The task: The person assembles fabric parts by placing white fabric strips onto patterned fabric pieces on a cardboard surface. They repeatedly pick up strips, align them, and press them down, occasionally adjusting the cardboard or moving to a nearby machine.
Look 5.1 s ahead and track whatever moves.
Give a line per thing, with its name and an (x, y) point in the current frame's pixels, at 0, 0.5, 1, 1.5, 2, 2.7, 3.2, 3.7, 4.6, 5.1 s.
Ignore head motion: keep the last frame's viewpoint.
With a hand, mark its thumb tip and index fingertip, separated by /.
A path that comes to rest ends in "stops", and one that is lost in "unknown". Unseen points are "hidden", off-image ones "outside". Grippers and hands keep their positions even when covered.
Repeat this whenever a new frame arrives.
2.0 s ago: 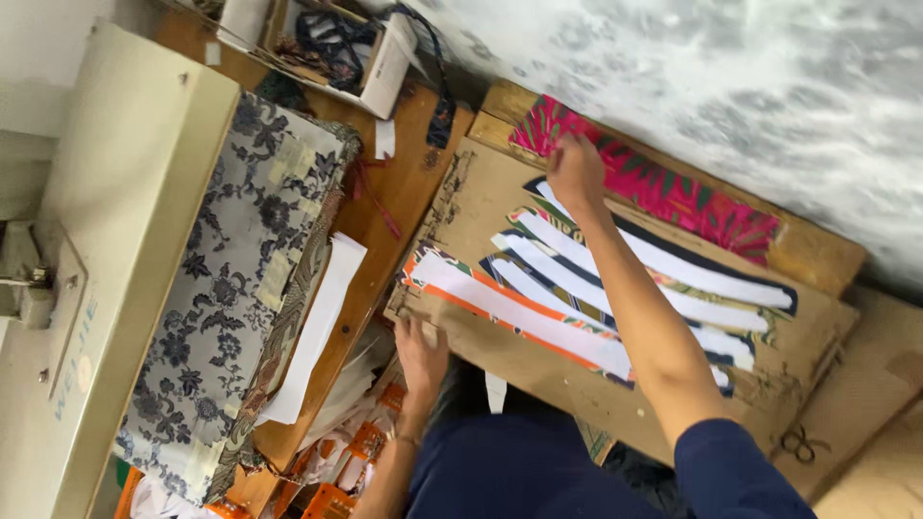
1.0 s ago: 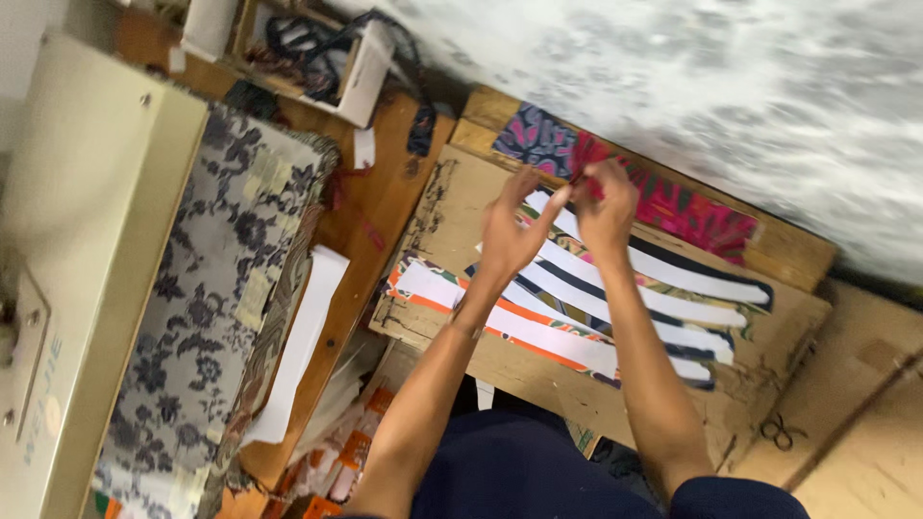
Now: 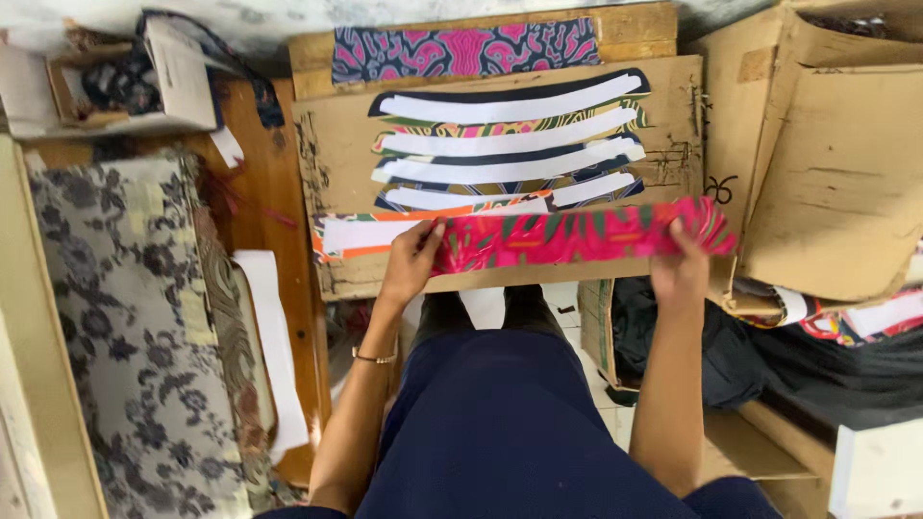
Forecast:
pink and green patterned fabric strip: (577, 236) (563, 254) (568, 258) (574, 276) stops
long white interfacing strip: hidden hidden hidden hidden hidden (324, 377) (308, 382) (369, 396) (579, 297) (561, 277)
left hand: (443, 229)/(445, 232) (440, 249)/(432, 249) (440, 247)/(431, 249) (441, 472)/(433, 478) outside (331, 440)/(314, 433) (319, 458)/(304, 448) (379, 486)/(370, 478) (468, 307)/(450, 289) (448, 276)/(438, 271)
right hand: (673, 223)/(682, 201) (666, 253)/(670, 242) (678, 246)/(690, 228) (573, 269)/(574, 255) (470, 361)/(463, 347) (614, 422)/(620, 409) (589, 426)/(587, 420) (375, 447)/(374, 436) (668, 299)/(675, 296) (675, 275)/(677, 275)

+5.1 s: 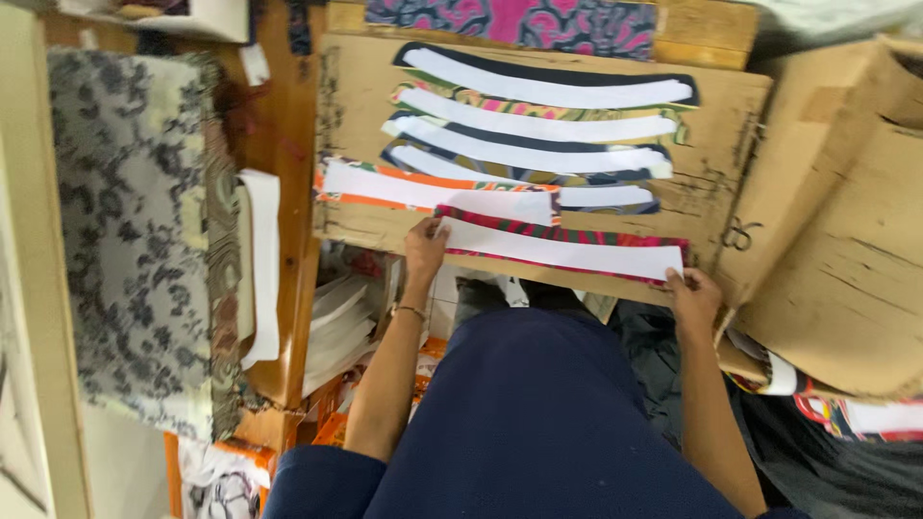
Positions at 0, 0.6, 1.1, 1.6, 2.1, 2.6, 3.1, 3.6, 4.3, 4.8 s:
pink and green patterned fabric strip: (562, 236) (559, 230) (562, 235) (560, 231) (628, 246) stops
long white interfacing strip: (560, 252) (558, 247) (564, 248) (560, 246) (568, 246) (609, 259) stops
left hand: (448, 226)/(441, 220) (446, 223)/(439, 222) (445, 221)/(437, 222) (445, 220)/(436, 222) (494, 246)/(478, 227) (424, 382)/(408, 379) outside outside outside outside
right hand: (670, 271)/(672, 272) (674, 268)/(680, 271) (671, 266)/(677, 271) (676, 268)/(682, 275) (659, 261)/(675, 251) (552, 304)/(556, 288) (452, 407)/(452, 393) (447, 499)/(449, 486) (451, 509)/(454, 497) (440, 517)/(441, 503)

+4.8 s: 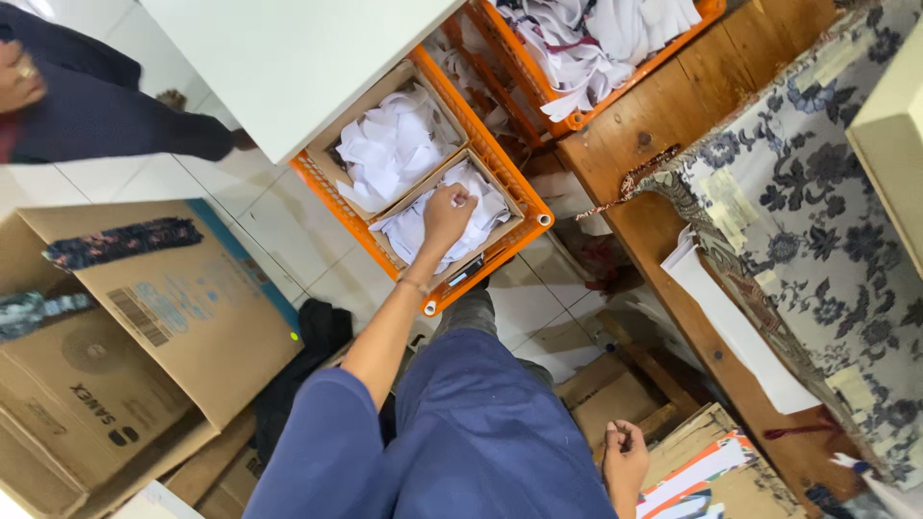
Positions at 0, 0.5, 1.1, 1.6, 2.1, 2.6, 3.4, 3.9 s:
small white interfacing piece: hidden (694, 447) outside (806, 518) (865, 464) (869, 461) (895, 496) (895, 496)
small white interfacing piece: hidden hidden hidden hidden hidden hidden (870, 473) outside
left hand: (477, 199)/(470, 200) (716, 463)/(704, 450) outside (811, 505)/(813, 494) (878, 455)/(885, 449) (876, 453)/(884, 445) (881, 469)/(873, 469) outside
right hand: (611, 423)/(615, 420) (698, 453)/(690, 438) outside outside (847, 472)/(851, 473) (853, 470)/(855, 473) (903, 514)/(898, 509) outside

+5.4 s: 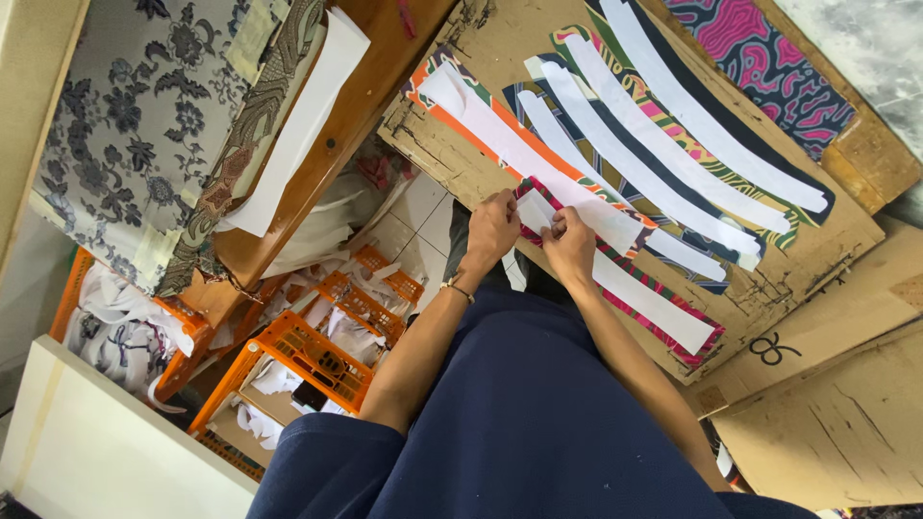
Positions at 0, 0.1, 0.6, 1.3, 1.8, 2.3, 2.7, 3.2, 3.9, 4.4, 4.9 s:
small white interfacing piece: (535, 211) (536, 208) (532, 204) (563, 202) stops
small white interfacing piece: hidden hidden hidden hidden hidden hidden hidden hidden (329, 350) (495, 295) (589, 252)
left hand: (514, 211)/(511, 206) (514, 211)/(512, 206) (513, 208)/(502, 200) (334, 391)/(335, 393) (237, 406)/(234, 411) (233, 377)/(228, 385) (226, 394)/(222, 398) (180, 451)/(173, 464) (321, 387)/(305, 396) (509, 335)/(470, 340) (585, 234)/(576, 236)
right hand: (543, 230)/(554, 222) (543, 229)/(554, 222) (549, 227)/(561, 226) (454, 317)/(460, 311) (435, 317)/(439, 315) (466, 339)/(472, 338) (434, 329)/(440, 326) (333, 350)/(338, 338) (321, 364)/(329, 365) (518, 300)/(507, 266) (612, 256)/(614, 255)

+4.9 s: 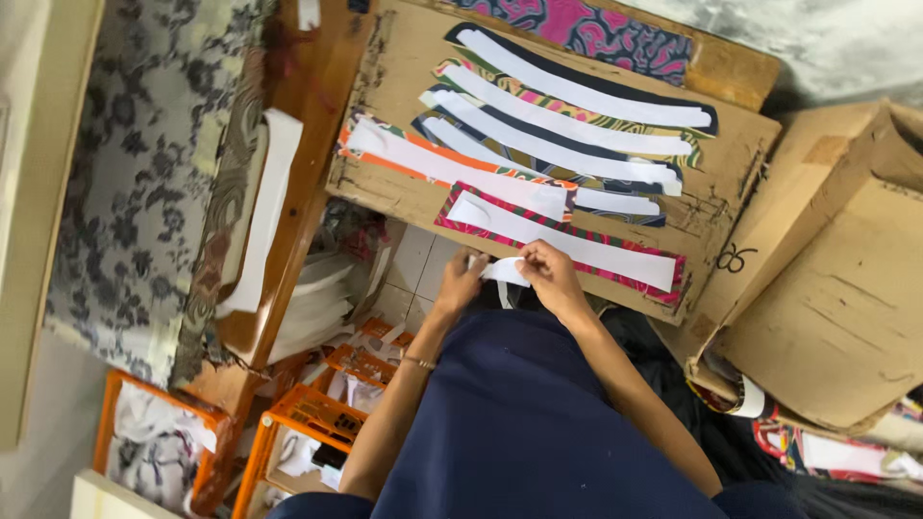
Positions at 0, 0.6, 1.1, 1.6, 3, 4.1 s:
small white interfacing piece: (505, 270) (539, 216) (540, 222) (542, 207) (527, 192) (527, 192)
left hand: (488, 254)/(487, 260) (524, 202)/(519, 200) (519, 211)/(515, 204) (543, 180)/(518, 165) (646, 248)/(640, 233) (583, 272)/(572, 269)
right hand: (516, 265)/(519, 263) (548, 198)/(558, 195) (547, 195)/(558, 191) (562, 191)/(569, 188) (669, 257)/(675, 257) (660, 300)/(678, 302)

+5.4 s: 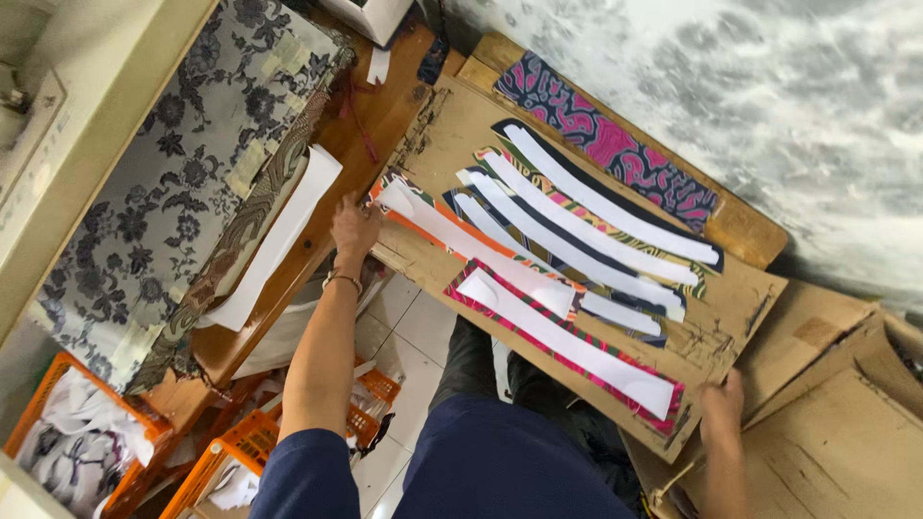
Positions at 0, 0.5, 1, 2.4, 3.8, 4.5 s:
flat cardboard sheet: (562, 267) (542, 255) (526, 246) hidden (18, 265) hidden
beige heat press lid with lever handle: (72, 123) (72, 123) (72, 123) (72, 123) hidden (128, 198)
left hand: (377, 208)/(355, 194) (390, 156)/(381, 164) (355, 171)/(354, 173) (73, 370)/(78, 365) (37, 334)/(31, 337) (147, 207)/(136, 221)
right hand: (704, 382)/(709, 358) (678, 368)/(684, 355) (699, 354)/(704, 325) (279, 114)/(277, 99) unknown

